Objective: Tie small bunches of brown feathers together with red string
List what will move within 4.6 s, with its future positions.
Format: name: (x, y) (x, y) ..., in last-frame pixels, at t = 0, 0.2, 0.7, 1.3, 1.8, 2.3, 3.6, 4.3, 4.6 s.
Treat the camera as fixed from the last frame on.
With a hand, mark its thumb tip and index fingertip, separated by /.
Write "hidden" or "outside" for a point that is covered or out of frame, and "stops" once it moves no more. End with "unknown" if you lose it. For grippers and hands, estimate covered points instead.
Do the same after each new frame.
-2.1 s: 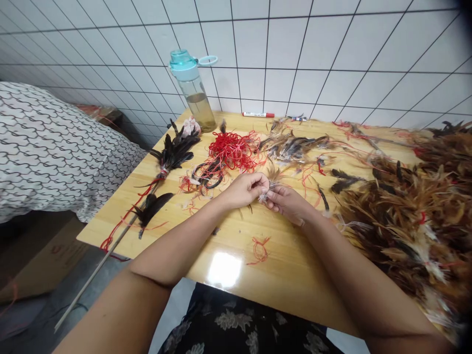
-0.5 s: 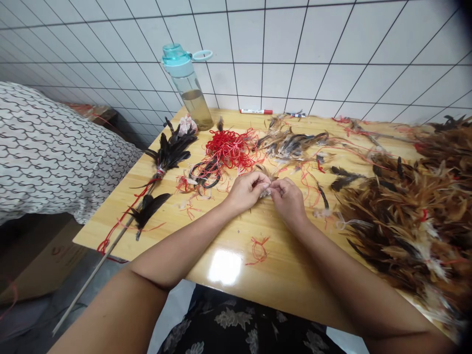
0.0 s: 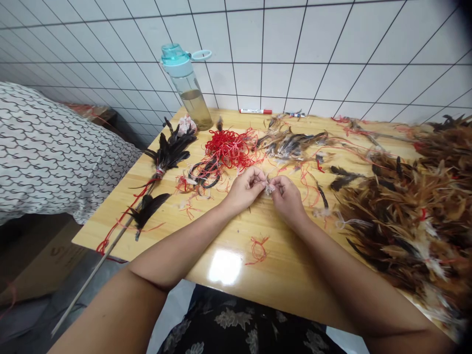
left hand: (267, 183)/(264, 181) (266, 184)/(265, 182) (268, 184)/(265, 182) (268, 185)/(267, 182) (269, 184)/(266, 182) (270, 190)/(268, 188) (271, 194)/(266, 192) (274, 194)/(267, 192) (271, 190)/(264, 189)

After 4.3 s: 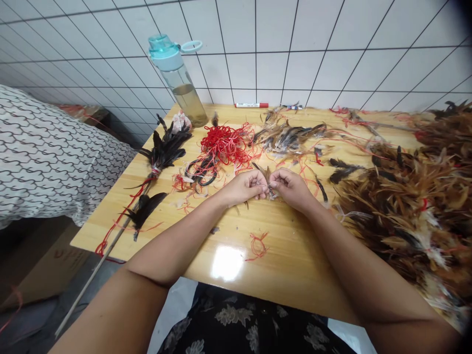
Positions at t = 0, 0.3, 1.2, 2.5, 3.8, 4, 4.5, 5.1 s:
small bunch of brown feathers: (268, 184) (265, 181) (267, 180) (269, 182) (275, 178) (277, 177) (281, 176) (283, 175)
left hand: (271, 189)/(265, 188) (268, 185)/(262, 184) (267, 186)/(262, 182) (262, 180)/(268, 179) (261, 180)/(264, 180) (262, 183)/(265, 182) (261, 189)/(267, 188) (261, 192)/(269, 193)
right hand: (272, 184)/(271, 185) (270, 185)/(269, 187) (269, 182)/(267, 183) (268, 182)/(265, 181) (279, 177)/(279, 179) (280, 176)/(281, 177) (283, 175)/(285, 177) (284, 176)/(285, 177)

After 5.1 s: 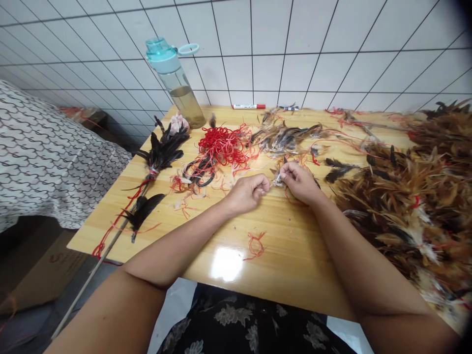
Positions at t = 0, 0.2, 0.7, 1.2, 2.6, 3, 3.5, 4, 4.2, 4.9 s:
small bunch of brown feathers: (280, 175) (281, 173) (266, 182) (261, 164) outside outside hidden hidden hidden hidden
left hand: (258, 192)/(266, 193) (261, 184)/(264, 183) (271, 185)/(263, 188) (264, 175)/(258, 175) (266, 185)/(265, 180) (269, 187)/(266, 183) (267, 183)/(265, 178) (273, 148)/(275, 149) (279, 152)/(280, 152) (282, 144)/(281, 146)
right hand: (281, 175)/(282, 177) (280, 174)/(282, 176) (268, 181)/(266, 180) (265, 181)/(265, 179) outside outside (290, 198)/(291, 197) (285, 188)/(280, 187) (288, 188)/(284, 184) (271, 193)/(269, 178)

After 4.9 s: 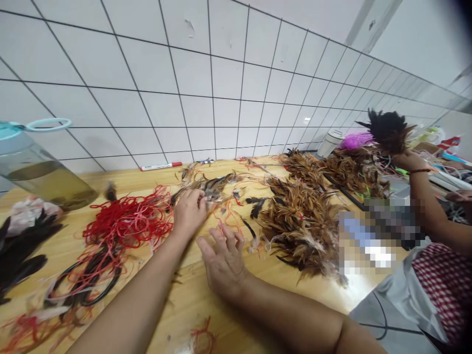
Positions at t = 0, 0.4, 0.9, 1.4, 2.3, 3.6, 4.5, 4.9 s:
small bunch of brown and dark feathers: hidden hidden (200, 192) (207, 191) (212, 191) (218, 193) (223, 199) (221, 200)
left hand: (205, 197)/(205, 198) (196, 193)/(194, 196) (201, 193)/(196, 195) (208, 195)/(205, 195) (214, 197)/(211, 197) (217, 200)/(215, 199) stops
right hand: (206, 254)/(199, 240) (207, 257)/(195, 244) (198, 290)/(190, 271) (211, 258)/(206, 259) (214, 201)/(216, 206) (219, 197)/(221, 202) (223, 203)/(221, 204) (224, 201)/(221, 202)

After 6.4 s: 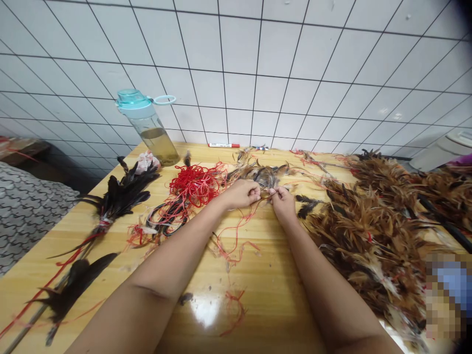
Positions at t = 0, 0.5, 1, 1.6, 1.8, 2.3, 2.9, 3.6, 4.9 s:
left hand: (259, 198)/(257, 198) (264, 180)/(256, 183) (263, 179)/(257, 182) (268, 189)/(263, 188) (267, 192)/(262, 191) (266, 190)/(261, 190) (257, 193)/(257, 193) (255, 186)/(256, 188) (268, 187)/(261, 187)

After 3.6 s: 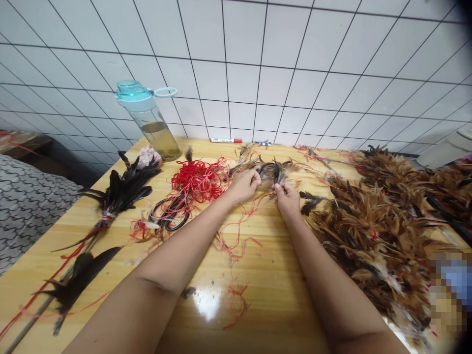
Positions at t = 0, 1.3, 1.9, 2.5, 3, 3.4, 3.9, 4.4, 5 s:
left hand: (258, 182)/(259, 184) (271, 183)/(264, 183) (255, 177)/(256, 177) (262, 191)/(262, 194) (264, 180)/(263, 177) (269, 187)/(268, 185) stops

